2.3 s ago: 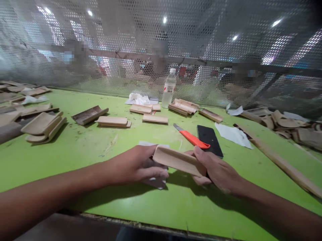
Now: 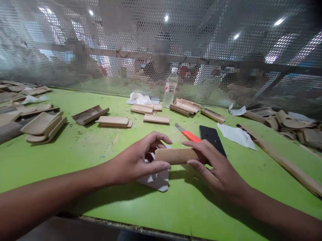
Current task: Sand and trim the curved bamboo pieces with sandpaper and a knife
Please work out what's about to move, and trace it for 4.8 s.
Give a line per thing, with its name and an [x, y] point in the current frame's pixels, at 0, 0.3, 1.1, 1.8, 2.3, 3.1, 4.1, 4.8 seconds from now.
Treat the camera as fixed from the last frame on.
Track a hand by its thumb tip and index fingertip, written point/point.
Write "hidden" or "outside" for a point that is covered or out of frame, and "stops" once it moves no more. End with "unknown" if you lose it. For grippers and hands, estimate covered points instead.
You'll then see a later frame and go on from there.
curved pale bamboo piece: [177, 156] [177, 156] [177, 155] [173, 151] [174, 154] [172, 157] [170, 159] [172, 153]
left hand: [172, 167]/[170, 147] [171, 168]/[169, 150] [161, 158]/[157, 152] [154, 156]/[151, 156] [163, 160]/[153, 157] [167, 162]/[166, 153] [151, 154]/[163, 150] [164, 158]/[155, 153]
right hand: [189, 161]/[181, 145] [188, 160]/[182, 145] [192, 162]/[193, 157] [192, 159]/[191, 156] [188, 164]/[186, 145] [192, 160]/[182, 155] [188, 170]/[178, 151] [191, 161]/[182, 146]

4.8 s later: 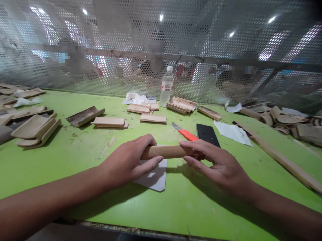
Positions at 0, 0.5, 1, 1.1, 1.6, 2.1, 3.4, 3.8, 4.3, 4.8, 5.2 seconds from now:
curved pale bamboo piece: [168, 152] [169, 153] [169, 154] [168, 155] [167, 161] [161, 170] [184, 138] [178, 150] [173, 165] [173, 162] [169, 187]
gray-white sandpaper sheet: [151, 168] [151, 168] [151, 168] [151, 168] [151, 168] [146, 157] [156, 131] [158, 163] [157, 164] stops
left hand: [159, 158]/[151, 153] [157, 145]/[149, 158] [161, 149]/[152, 158] [162, 151]/[152, 159] [155, 156]/[160, 147] [150, 168]/[160, 143] [144, 132]/[152, 132] [163, 181]/[165, 149] [159, 180]/[159, 144] [158, 181]/[158, 143] [159, 185]/[159, 145]
right hand: [186, 160]/[177, 145] [187, 159]/[178, 144] [185, 162]/[177, 145] [184, 163]/[178, 147] [184, 172]/[179, 170] [167, 202]/[150, 151] [176, 147]/[180, 124] [173, 163]/[173, 137] [174, 190]/[165, 149] [173, 186]/[164, 155] [176, 207]/[159, 163]

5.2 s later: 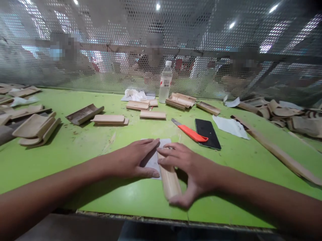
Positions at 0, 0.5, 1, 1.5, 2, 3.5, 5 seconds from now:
curved pale bamboo piece: [170, 179] [168, 173] [170, 169] [166, 176] [168, 173] [171, 155] [171, 159]
right hand: [176, 195]/[160, 157] [173, 198]/[160, 156] [173, 183]/[163, 153] [172, 195]/[160, 158] [173, 182]/[158, 153] [171, 173]/[162, 144] [173, 182]/[166, 154]

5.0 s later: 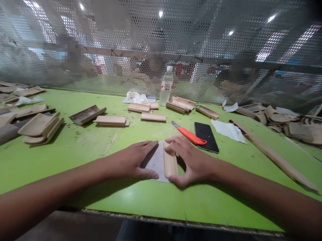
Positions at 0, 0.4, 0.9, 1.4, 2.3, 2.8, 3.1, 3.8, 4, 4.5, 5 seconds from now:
curved pale bamboo piece: [171, 161] [171, 164] [188, 132] [175, 150] [169, 152] [168, 155] [168, 157] [168, 161] [177, 149] [169, 172] [172, 172]
left hand: [158, 178]/[158, 143] [159, 179]/[159, 143] [158, 177]/[158, 144] [166, 159]/[160, 163] [165, 155]/[154, 165] [164, 157]/[155, 165] [168, 161]/[160, 170] [170, 157]/[159, 169] [163, 167]/[163, 140] [158, 184]/[159, 133] [157, 185]/[159, 136]
right hand: [172, 184]/[166, 156] [174, 184]/[166, 157] [187, 139]/[177, 125] [193, 127]/[161, 159] [170, 159]/[160, 152] [175, 152]/[169, 171] [172, 151]/[172, 161] [165, 192]/[169, 130] [173, 167]/[171, 129] [169, 202]/[159, 159] [172, 197]/[164, 169]

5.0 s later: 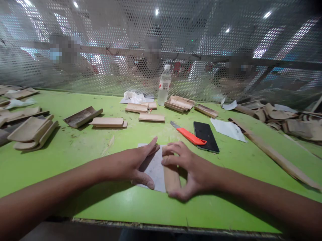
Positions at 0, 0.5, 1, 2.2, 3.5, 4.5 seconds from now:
curved pale bamboo piece: [172, 175] [170, 175] [173, 166] [168, 165] [166, 183] [170, 161]
left hand: [156, 189]/[158, 137] [158, 191]/[160, 146] [158, 189]/[159, 146] [155, 193]/[158, 147] [156, 191]/[156, 147] [156, 192]/[156, 149]
right hand: [172, 201]/[163, 172] [171, 199]/[163, 172] [172, 193]/[166, 168] [166, 196]/[161, 170] [170, 209]/[158, 176] [168, 193]/[161, 168]

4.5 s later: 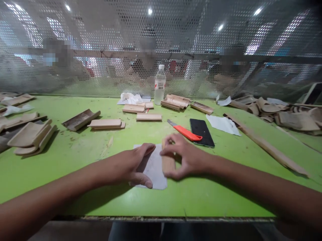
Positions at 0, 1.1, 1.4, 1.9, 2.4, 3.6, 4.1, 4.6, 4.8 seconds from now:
curved pale bamboo piece: [168, 159] [171, 140] [173, 140] [176, 136] [175, 138] [179, 134] [178, 135] [184, 133] [186, 132]
gray-white sandpaper sheet: [150, 166] [148, 165] [149, 164] [143, 131] [141, 134] [120, 125] [104, 137] [152, 149] [151, 155]
left hand: [155, 189]/[154, 148] [139, 132]/[133, 134] [139, 166]/[134, 149] [137, 122]/[138, 122] [135, 128]/[137, 128] [117, 122]/[114, 120] [106, 129]/[101, 128] [144, 141]/[139, 147] [142, 142]/[136, 151]
right hand: [167, 189]/[160, 165] [164, 160]/[167, 123] [166, 158]/[169, 122] [170, 150]/[173, 122] [169, 153]/[171, 124] [172, 148]/[174, 125] [171, 149]/[174, 125] unknown

